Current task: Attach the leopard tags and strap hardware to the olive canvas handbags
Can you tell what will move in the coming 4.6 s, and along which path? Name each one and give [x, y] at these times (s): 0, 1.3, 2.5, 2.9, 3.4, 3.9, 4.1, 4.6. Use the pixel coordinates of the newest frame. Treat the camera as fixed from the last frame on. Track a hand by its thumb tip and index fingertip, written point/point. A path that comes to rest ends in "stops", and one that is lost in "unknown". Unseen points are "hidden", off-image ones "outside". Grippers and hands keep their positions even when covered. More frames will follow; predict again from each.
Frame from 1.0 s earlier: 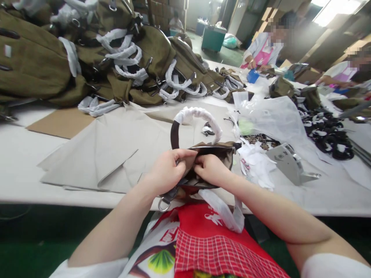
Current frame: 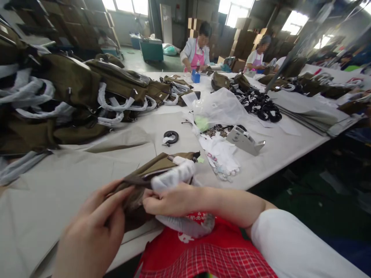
olive canvas handbag with white-wrapped handles: [152, 185] [127, 207] [141, 202] [141, 203] [142, 202] stops
white wrapping strip: hidden hidden [174, 163] [175, 163] [181, 170] [208, 149] hidden hidden
left hand: [116, 201]/[129, 182] [177, 189]/[177, 197] [173, 200]/[172, 193] [173, 199]/[174, 205] stops
right hand: [145, 202]/[155, 208] [169, 184]/[163, 174] [168, 179]/[172, 179] [170, 183]/[174, 184] [176, 170]/[181, 171] [204, 152]/[207, 151] [189, 164]/[185, 157] [192, 151]/[187, 157]

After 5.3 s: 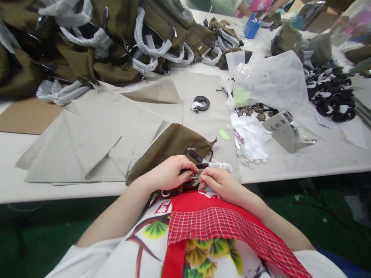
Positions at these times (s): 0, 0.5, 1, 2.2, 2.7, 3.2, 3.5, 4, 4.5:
olive canvas handbag with white-wrapped handles: [173, 153] [174, 151] [172, 151] [171, 151] [171, 150] [167, 151] [166, 158] [176, 159] [178, 158]
left hand: [190, 174]/[199, 176] [191, 172]/[197, 173] [190, 175]/[196, 176] [190, 163]/[187, 170] [189, 163]/[183, 170] [186, 162]/[185, 166] [181, 145]/[180, 150] [200, 110]/[197, 107] [202, 100]/[198, 102]
right hand: [202, 177]/[202, 185] [195, 183]/[193, 187] [197, 181]/[195, 186] [196, 170]/[192, 174] [189, 170]/[190, 178] [191, 167]/[187, 167] [188, 163]/[189, 170] [197, 164]/[195, 170] [202, 157]/[201, 164]

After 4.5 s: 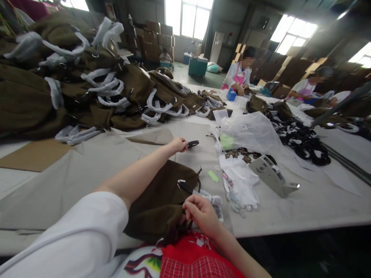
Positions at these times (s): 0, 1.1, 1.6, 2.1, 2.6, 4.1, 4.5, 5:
olive canvas handbag with white-wrapped handles: [162, 202] [166, 198] [162, 195] [160, 191] [159, 191] [155, 194] [156, 193] [158, 190]
coiled black strap: [192, 144] [175, 180] [178, 191] [181, 191] [181, 192] [182, 190] [185, 188] [186, 193]
left hand: [191, 146]/[189, 147] [163, 195]/[166, 194] [169, 194]/[169, 199] [180, 207]/[179, 211] [181, 208]/[182, 215] [182, 206]/[180, 216] [185, 204]/[185, 204] [178, 203]/[180, 204]
right hand: [185, 203]/[184, 210] [171, 206]/[172, 210] [177, 199]/[181, 194] [184, 213]/[186, 203] [185, 210]/[187, 207] [184, 207]/[184, 209] [187, 204]/[186, 203] [239, 188]/[235, 188]

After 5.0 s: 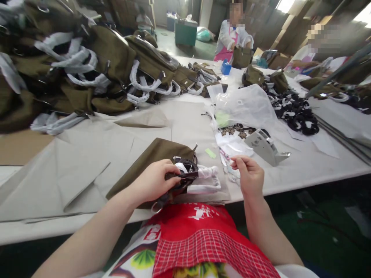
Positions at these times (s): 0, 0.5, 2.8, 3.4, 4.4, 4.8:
olive canvas handbag with white-wrapped handles: [157, 168] [144, 164] [164, 167] [171, 166] stops
leopard tag with ring and cords: hidden hidden [233, 126] [175, 188] [171, 192] [175, 189]
left hand: [178, 178]/[181, 179] [118, 138]/[122, 139] [144, 165]/[135, 152] [162, 173]/[165, 173] [166, 177]/[165, 179] [169, 176]/[169, 178]
right hand: [237, 159]/[232, 159] [206, 146]/[217, 122] [248, 112]/[248, 119] [178, 172]/[179, 176] [170, 179]/[171, 182] [177, 176]/[176, 182]

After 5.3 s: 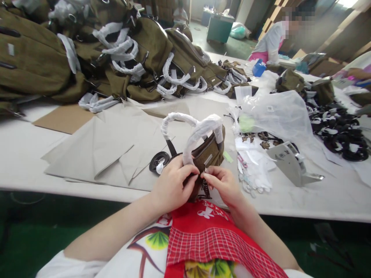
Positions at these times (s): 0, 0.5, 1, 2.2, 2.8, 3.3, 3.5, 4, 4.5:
olive canvas handbag with white-wrapped handles: [200, 158] [200, 160] [199, 160] [188, 162] [189, 162] [192, 164] [188, 166] [187, 170] [189, 169]
leopard tag with ring and cords: [204, 185] [202, 186] [205, 195] [194, 166] [209, 162] [204, 132] [199, 131] hidden hidden
left hand: [197, 178]/[200, 178] [198, 178]/[197, 178] [196, 173]/[195, 177] [170, 125]/[166, 116] [196, 127]/[188, 130] [194, 133]/[194, 135] [193, 134]/[193, 137] [200, 138]/[200, 137] [206, 141]/[204, 140]
right hand: [202, 176]/[201, 178] [210, 177]/[208, 179] [207, 178]/[203, 183] [197, 155]/[198, 157] [209, 150]/[208, 155] [204, 133]/[203, 137] [200, 135]/[200, 137] [198, 149]/[198, 152] [201, 152]/[205, 153]

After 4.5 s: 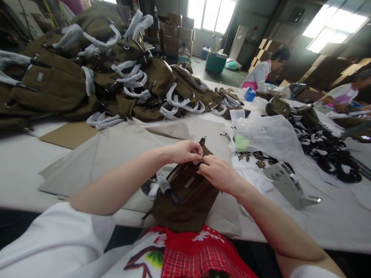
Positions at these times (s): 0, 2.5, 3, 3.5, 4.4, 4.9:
olive canvas handbag with white-wrapped handles: [187, 86] [187, 86] [185, 89] [189, 122] [190, 207] [188, 218]
left hand: [203, 162]/[201, 160] [157, 112]/[155, 110] [176, 105]/[173, 104] [171, 121]/[168, 120] [187, 164]/[188, 172] [171, 209]/[183, 201]
right hand: [198, 172]/[202, 172] [221, 132]/[221, 135] [236, 161]/[232, 147] [227, 180]/[222, 174] [215, 170]/[216, 159] [217, 184]/[214, 170]

